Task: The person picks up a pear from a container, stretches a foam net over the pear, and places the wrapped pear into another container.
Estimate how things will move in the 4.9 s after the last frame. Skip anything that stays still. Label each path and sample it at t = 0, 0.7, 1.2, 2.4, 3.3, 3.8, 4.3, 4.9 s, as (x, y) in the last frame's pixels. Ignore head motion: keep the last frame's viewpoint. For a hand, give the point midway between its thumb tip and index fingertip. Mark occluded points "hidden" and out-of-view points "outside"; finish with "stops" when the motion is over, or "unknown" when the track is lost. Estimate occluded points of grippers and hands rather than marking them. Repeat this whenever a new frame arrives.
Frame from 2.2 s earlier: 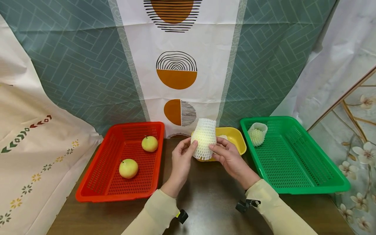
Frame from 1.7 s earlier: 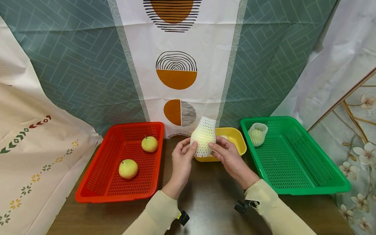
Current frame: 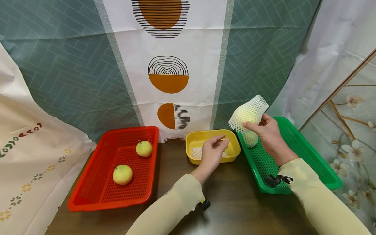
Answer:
pear wrapped in white foam net: (247, 115) (274, 112) (281, 121) (269, 132) (267, 133) (266, 134) (266, 136) (264, 137)
left hand: (226, 138) (254, 160) (254, 161) (253, 161) (252, 160) (252, 160) (253, 160) (236, 148)
right hand: (246, 117) (272, 113) (277, 123) (269, 134) unknown

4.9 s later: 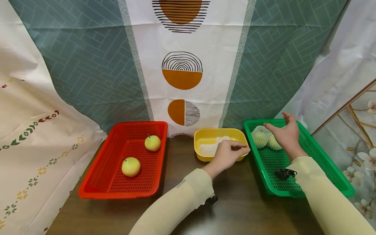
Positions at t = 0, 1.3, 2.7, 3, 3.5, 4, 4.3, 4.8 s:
left hand: (248, 149) (199, 154) (108, 142) (103, 149) (97, 155) stops
right hand: (274, 117) (213, 156) (171, 131) (162, 131) (153, 134) (149, 137) (145, 139) (144, 144)

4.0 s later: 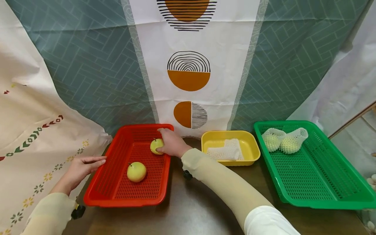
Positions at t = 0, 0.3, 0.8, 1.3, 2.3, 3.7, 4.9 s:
yellow-green pear: (157, 147) (156, 146) (153, 148) (154, 150) (159, 137) (215, 141) (213, 160)
left hand: (101, 160) (102, 160) (102, 160) (102, 160) (102, 160) (146, 134) (205, 156)
right hand: (154, 140) (151, 142) (149, 148) (153, 151) (155, 137) (210, 140) (208, 160)

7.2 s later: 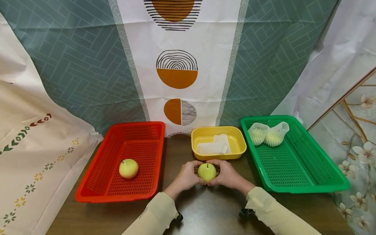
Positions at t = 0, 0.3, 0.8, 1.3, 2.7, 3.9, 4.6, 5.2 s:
white foam net sleeve: (211, 148) (211, 148) (211, 148) (211, 148) (209, 149) (206, 134) (199, 129) (207, 145)
left hand: (204, 174) (204, 174) (201, 172) (195, 148) (194, 148) (194, 145) (200, 140) (200, 145)
right hand: (205, 173) (205, 173) (205, 172) (211, 148) (213, 148) (211, 134) (203, 142) (206, 146)

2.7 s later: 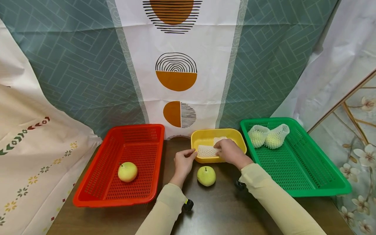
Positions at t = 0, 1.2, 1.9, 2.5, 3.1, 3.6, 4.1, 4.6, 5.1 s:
white foam net sleeve: (209, 151) (205, 136) (197, 131) (205, 148) (205, 160) (200, 161) (204, 160) (206, 165) (205, 167)
left hand: (194, 151) (194, 148) (199, 142) (200, 147) (203, 151) (200, 152) (198, 153) (197, 160) (197, 166)
right hand: (213, 151) (210, 136) (202, 145) (206, 149) (206, 150) (204, 154) (211, 153) (213, 162) (213, 168)

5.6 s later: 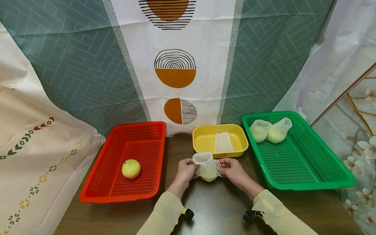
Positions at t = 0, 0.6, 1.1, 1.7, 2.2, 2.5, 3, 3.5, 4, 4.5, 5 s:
left hand: (198, 164) (197, 165) (198, 164) (205, 167) (206, 171) (205, 173) (197, 170) (197, 171) (196, 172) (205, 172) (207, 176)
right hand: (215, 166) (216, 168) (214, 163) (207, 167) (208, 170) (210, 172) (215, 171) (217, 172) (217, 172) (208, 170) (206, 172)

